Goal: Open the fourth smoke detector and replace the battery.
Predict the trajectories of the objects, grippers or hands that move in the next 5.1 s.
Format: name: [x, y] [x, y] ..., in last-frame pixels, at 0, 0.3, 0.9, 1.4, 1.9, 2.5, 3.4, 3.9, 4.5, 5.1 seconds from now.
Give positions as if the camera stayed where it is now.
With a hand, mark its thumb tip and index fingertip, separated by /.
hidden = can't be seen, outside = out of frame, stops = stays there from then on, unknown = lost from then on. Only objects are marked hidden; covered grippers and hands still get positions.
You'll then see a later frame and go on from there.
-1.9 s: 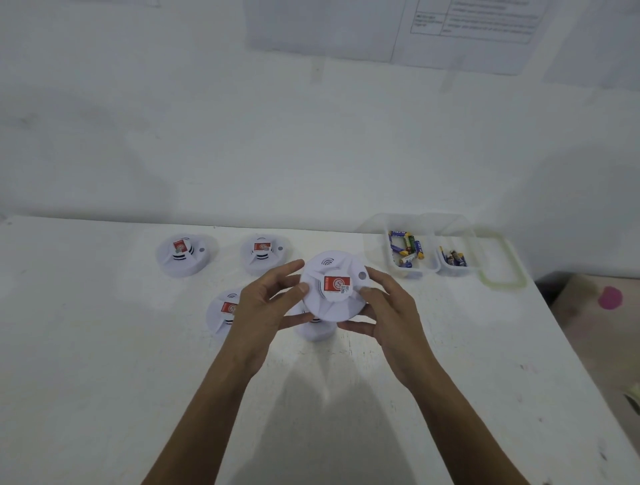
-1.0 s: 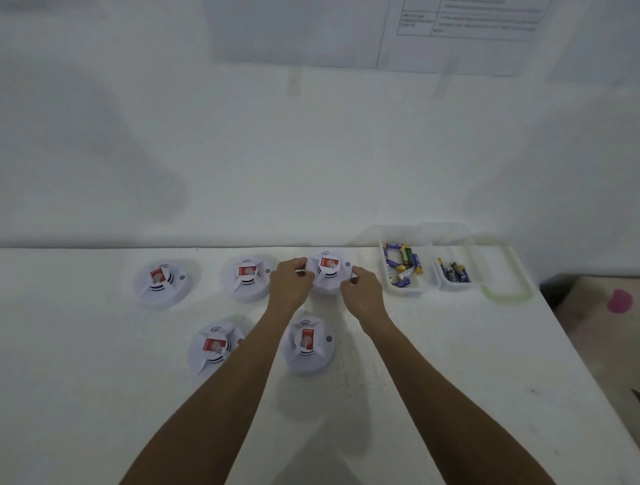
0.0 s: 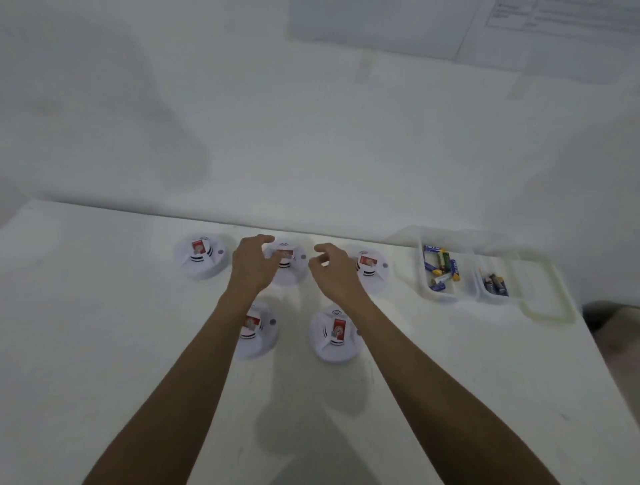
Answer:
white round smoke detector: [286, 262] [284, 261] [311, 254] [341, 313] [348, 326] [344, 330] [330, 333] [338, 337] [344, 340] [340, 348]
white plastic mounting plate: hidden hidden hidden [351, 317] [359, 334] [355, 339] [423, 356] [414, 397] [417, 409] [417, 409]
red AA battery: hidden hidden hidden hidden hidden hidden [333, 345] [341, 348] [346, 350] hidden
red AA battery: hidden hidden hidden hidden hidden hidden [335, 359] [343, 364] [348, 366] [336, 376]
left hand: [277, 252]/[271, 240] [278, 259]/[268, 265] [307, 243]/[296, 228] [307, 279]/[365, 275] [308, 291]/[360, 284] [303, 297]/[348, 289] [301, 303]/[350, 291] [320, 309]/[360, 295] [318, 308]/[365, 297] [320, 308]/[369, 321]
right hand: [313, 258]/[316, 247] [303, 267]/[308, 273] [336, 259]/[339, 244] [345, 337]/[356, 301] [324, 347]/[382, 291] [319, 353]/[372, 290] [431, 348]/[409, 329] [415, 389]/[412, 385] [415, 359]/[419, 347] [348, 362]/[336, 362]

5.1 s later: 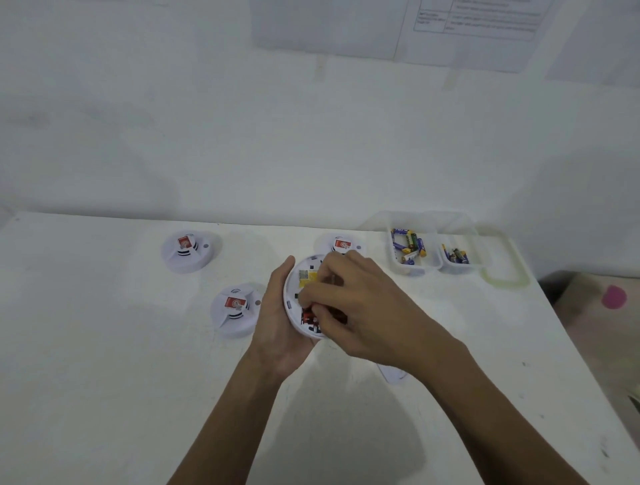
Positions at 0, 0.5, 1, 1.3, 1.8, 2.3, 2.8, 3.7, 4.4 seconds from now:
white round smoke detector: [312, 296] [309, 298] [312, 293] [308, 280] [303, 269] [297, 271] [304, 275] [389, 278] [425, 261]
red AA battery: hidden hidden [331, 294] [352, 269] [356, 287] [345, 288] [346, 288] [454, 247] hidden
red AA battery: [309, 317] [308, 316] [312, 312] [311, 299] [306, 291] [298, 296] [316, 290] [458, 251] hidden
left hand: [293, 265]/[332, 267] [295, 262]/[330, 266] [293, 263]/[327, 263] [278, 252]/[320, 250] [268, 248]/[308, 235] [262, 248]/[294, 229] [273, 253]/[300, 234] [360, 251]/[379, 241] [397, 243]/[420, 229]
right hand: [318, 303]/[308, 305] [316, 306]/[307, 309] [323, 299]/[326, 289] [346, 274]/[336, 275] [321, 278]/[329, 288] [305, 279]/[314, 279] [313, 277]/[333, 281] [458, 237]/[459, 230] [462, 245]/[458, 242]

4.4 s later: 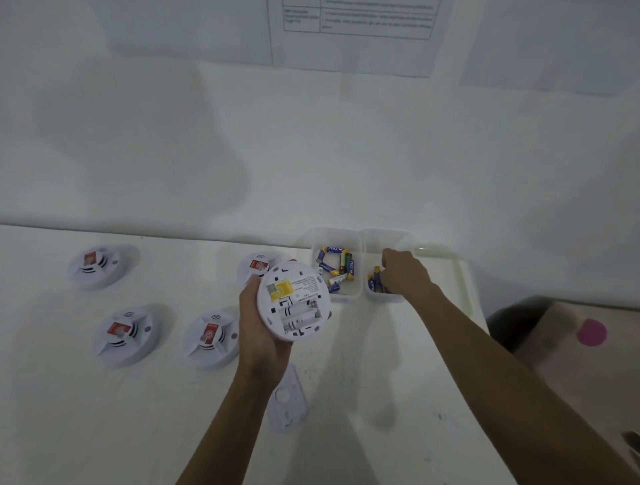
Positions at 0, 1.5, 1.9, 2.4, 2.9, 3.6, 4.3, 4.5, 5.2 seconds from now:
white round smoke detector: [294, 301] [276, 302] [269, 303] [250, 308] [193, 319] [102, 326] [93, 324] [78, 325] [86, 316]
blue and yellow AA battery: hidden hidden hidden [322, 248] [223, 281] [78, 336] [55, 337] [48, 337] [88, 325]
blue and yellow AA battery: hidden hidden hidden [342, 247] [258, 291] [177, 304] [90, 319] [89, 322] [85, 324]
left hand: [259, 280]/[294, 262] [239, 279]/[269, 266] [230, 287]/[265, 266] [214, 291]/[250, 270] [155, 297]/[195, 280] [77, 300]/[102, 298] [73, 306]/[84, 301] [56, 296]/[70, 297] [55, 296]/[65, 291]
right hand: [391, 272]/[389, 267] [340, 247]/[338, 250] [339, 266]/[339, 265] [331, 248]/[326, 242] [231, 278]/[229, 258] [89, 337]/[77, 326] [58, 341]/[54, 341] [57, 347]/[44, 338] [76, 323]/[54, 307]

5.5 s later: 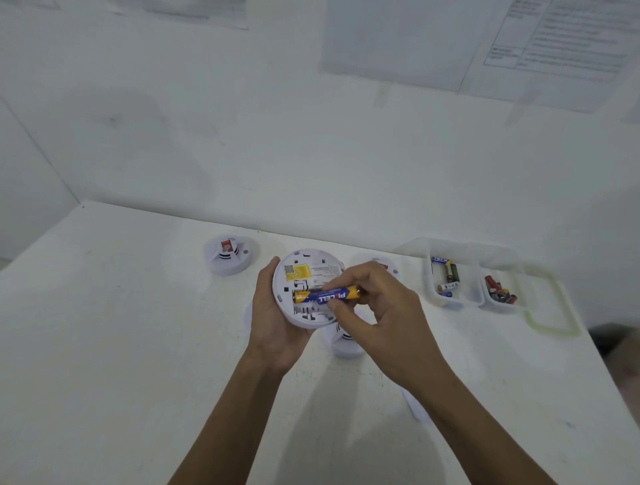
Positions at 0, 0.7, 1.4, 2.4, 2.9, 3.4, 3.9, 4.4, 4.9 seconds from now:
white round smoke detector: [311, 288] [318, 282] [317, 281] [333, 304] [337, 306] [340, 311] [339, 314] [338, 311] [339, 308]
white plastic mounting plate: [415, 406] hidden hidden [412, 376] [412, 372] [402, 327] [356, 315] [346, 311] [347, 307]
blue and yellow AA battery: [309, 296] [321, 289] [321, 290] [335, 312] [339, 314] [341, 320] hidden hidden hidden
blue and yellow AA battery: [338, 294] [331, 298] [326, 301] [336, 324] [340, 325] [342, 332] hidden hidden hidden
left hand: [274, 269]/[310, 260] [282, 269]/[313, 258] [282, 266]/[318, 251] [307, 280]/[342, 272] [312, 284]/[345, 273] [309, 290]/[338, 283] [312, 290]/[350, 285] [309, 288]/[348, 284] [309, 286]/[343, 278]
right hand: [332, 299]/[335, 284] [341, 299]/[350, 289] [352, 303]/[345, 298] [406, 384]/[423, 378] [412, 368]/[417, 378] [378, 331]/[404, 327] [328, 325]/[352, 300] [322, 320]/[343, 299] [323, 310]/[346, 292]

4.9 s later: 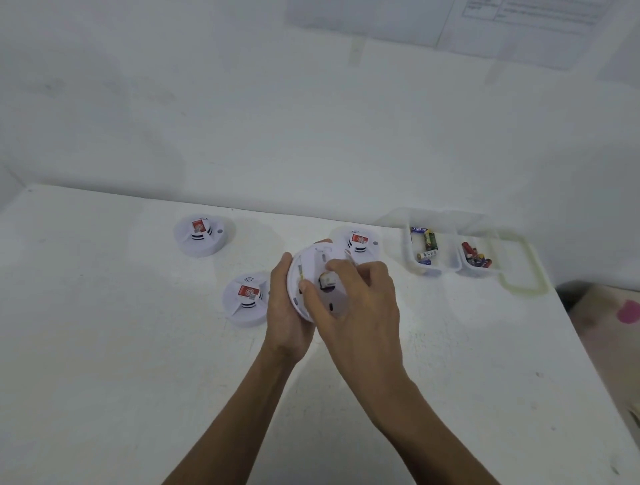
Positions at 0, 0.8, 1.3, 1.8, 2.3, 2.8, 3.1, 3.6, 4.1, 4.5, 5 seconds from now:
white round smoke detector: [320, 283] [318, 278] [339, 278] [338, 283] [336, 285] [335, 285] [333, 285] [329, 271] [295, 237] [289, 238] [288, 239]
left hand: [287, 263]/[322, 252] [289, 256]/[324, 250] [306, 263]/[317, 240] [306, 275]/[313, 246] [306, 276]/[313, 249] [304, 276]/[310, 249] [302, 276]/[308, 249] [299, 278]/[299, 246] [270, 243]/[273, 222] [269, 240]/[273, 226] [270, 241]/[268, 229]
right hand: [303, 286]/[327, 266] [307, 319]/[324, 265] [361, 284]/[361, 260] [370, 278]/[359, 268] [365, 276]/[357, 272] [364, 278]/[355, 274] [363, 278]/[354, 274] [353, 271]/[356, 260] [316, 240]/[315, 235] [311, 251]/[308, 250] [305, 249]/[300, 252]

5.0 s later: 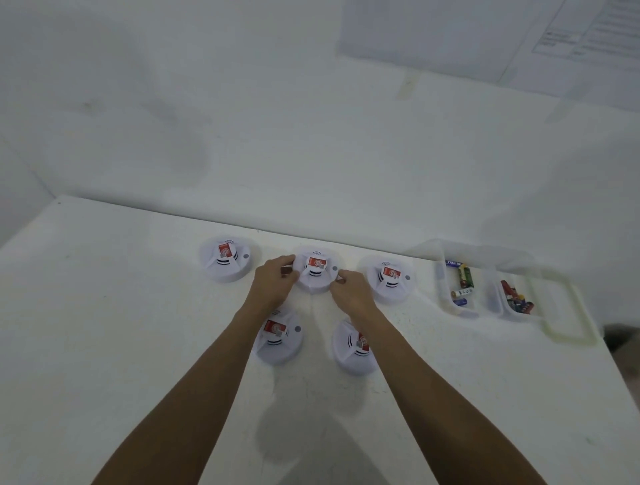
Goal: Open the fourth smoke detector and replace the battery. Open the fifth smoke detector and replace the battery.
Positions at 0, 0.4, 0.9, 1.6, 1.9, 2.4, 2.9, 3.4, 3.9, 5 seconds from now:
white round smoke detector: [226, 257] [226, 257] [227, 257] [259, 248] [312, 272] [361, 340] [366, 363] [363, 363] [360, 360] [357, 359]
left hand: [297, 271]/[294, 257] [272, 253]/[274, 243] [217, 260]/[208, 262] [238, 240]/[235, 235] [295, 266]/[293, 253] [330, 312]/[374, 307] [333, 332]/[379, 331] [338, 338]/[385, 345] [327, 332]/[371, 334] [389, 378]/[353, 322]
right hand: [335, 283]/[328, 285] [316, 257]/[314, 242] [245, 263]/[240, 257] [286, 248]/[286, 238] [345, 281]/[345, 262] [377, 371]/[367, 342] [359, 398]/[396, 332] [347, 391]/[391, 334] [339, 384]/[389, 320] [331, 392]/[376, 335]

